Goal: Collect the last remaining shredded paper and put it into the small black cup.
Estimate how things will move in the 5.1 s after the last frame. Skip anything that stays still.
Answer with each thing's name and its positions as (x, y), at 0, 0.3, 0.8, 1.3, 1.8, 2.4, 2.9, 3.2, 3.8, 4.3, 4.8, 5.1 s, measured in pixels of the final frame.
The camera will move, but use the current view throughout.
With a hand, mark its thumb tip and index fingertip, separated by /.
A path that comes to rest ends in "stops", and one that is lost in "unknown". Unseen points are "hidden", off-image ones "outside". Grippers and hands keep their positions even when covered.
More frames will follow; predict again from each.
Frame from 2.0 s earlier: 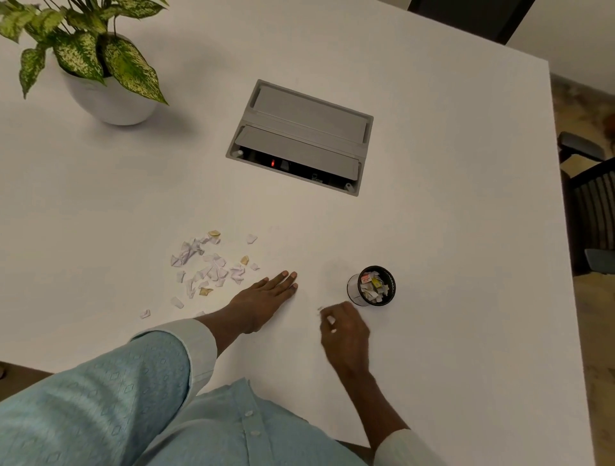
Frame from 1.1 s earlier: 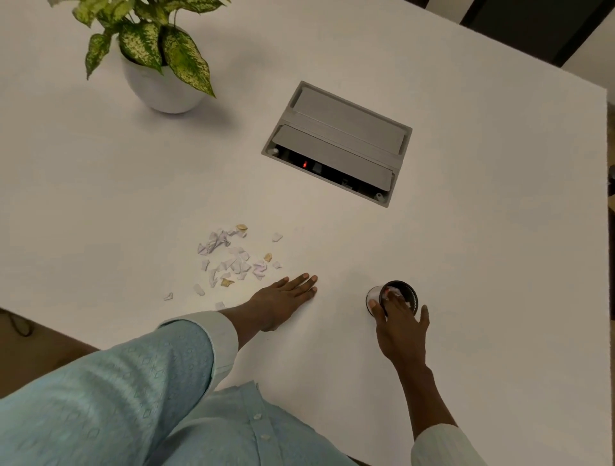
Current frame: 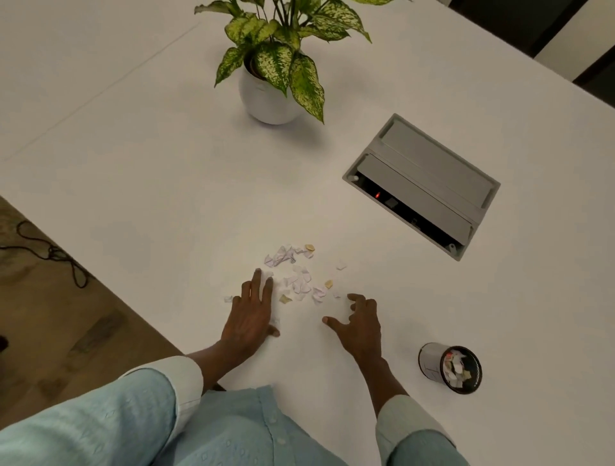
bunch of shredded paper: (299, 285) (301, 285) (298, 288) (310, 305) (411, 345) (464, 372) (457, 366) stops
bunch of shredded paper: (287, 255) (287, 255) (287, 255) (287, 255) (287, 255) (287, 255) (287, 255) (287, 255) (287, 255) (287, 255) (298, 263) (293, 261)
left hand: (280, 334)/(267, 278) (280, 319)/(279, 269) (280, 298)/(286, 291) (285, 301)/(290, 301) (410, 336)/(408, 334) (467, 379)/(469, 370) (366, 375)/(382, 338) (338, 378)/(362, 333) (312, 365)/(321, 340) (265, 305)/(268, 294) (272, 276)/(279, 238) (275, 270)/(286, 255)
right hand: (322, 319)/(349, 298) (303, 305)/(322, 272) (300, 297)/(303, 290) (325, 312)/(328, 309) (418, 363)/(429, 360) (484, 387)/(482, 378) (452, 386)/(457, 362) (441, 375)/(450, 356) (420, 369)/(422, 363) (303, 328)/(324, 303) (295, 288)/(311, 257) (290, 280)/(304, 243)

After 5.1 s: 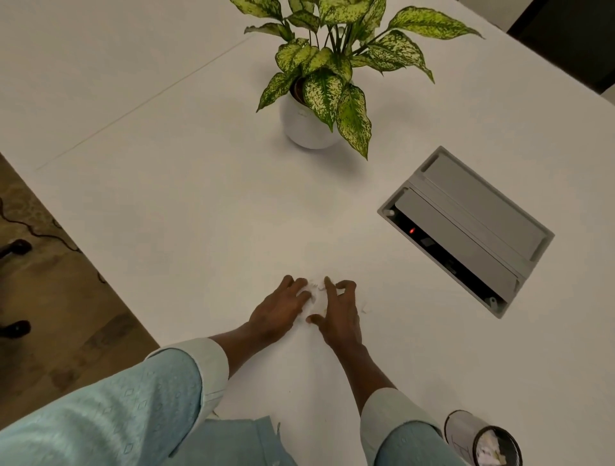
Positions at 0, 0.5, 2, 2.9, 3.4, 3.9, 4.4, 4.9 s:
bunch of shredded paper: (315, 297) (313, 311) (500, 457) (494, 453) stops
left hand: (296, 306)/(309, 291) (289, 314)/(296, 316) outside/(513, 463) (353, 437)/(398, 398) (351, 427)/(395, 398) (280, 383)/(277, 341) (249, 340)/(254, 317) (271, 302)/(286, 277)
right hand: (310, 319)/(330, 280) (326, 320)/(326, 319) outside (485, 458)/(484, 437) outside/(492, 465) (375, 426)/(380, 408) (344, 331)/(376, 309) (294, 317)/(312, 278)

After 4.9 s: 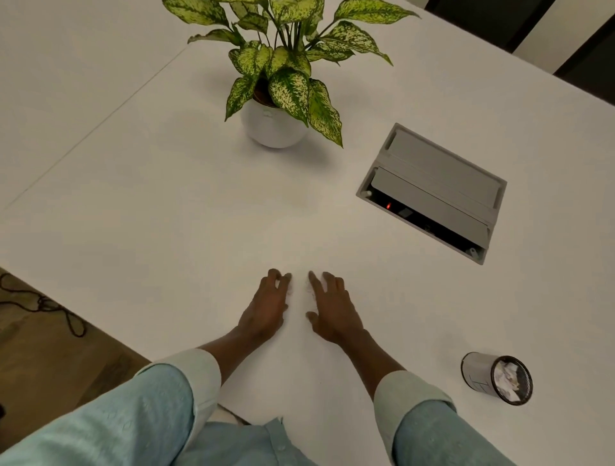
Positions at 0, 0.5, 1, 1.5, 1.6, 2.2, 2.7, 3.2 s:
small bunch of white paper scraps: (300, 290) (306, 310) (331, 339) (431, 363) (457, 370) (539, 396) (532, 391) (532, 391)
left hand: (281, 304)/(290, 277) (275, 316)/(290, 312) (293, 338)/(303, 336) (402, 358)/(412, 358) (433, 363)/(444, 364) (521, 384)/(526, 384) (442, 373)/(445, 366) (393, 405)/(388, 346)
right hand: (308, 313)/(315, 271) (330, 344)/(323, 330) (355, 345)/(351, 343) (450, 367)/(455, 364) (480, 372)/(484, 367) (542, 394)/(543, 393) (541, 422)/(533, 388) (497, 396)/(500, 375)

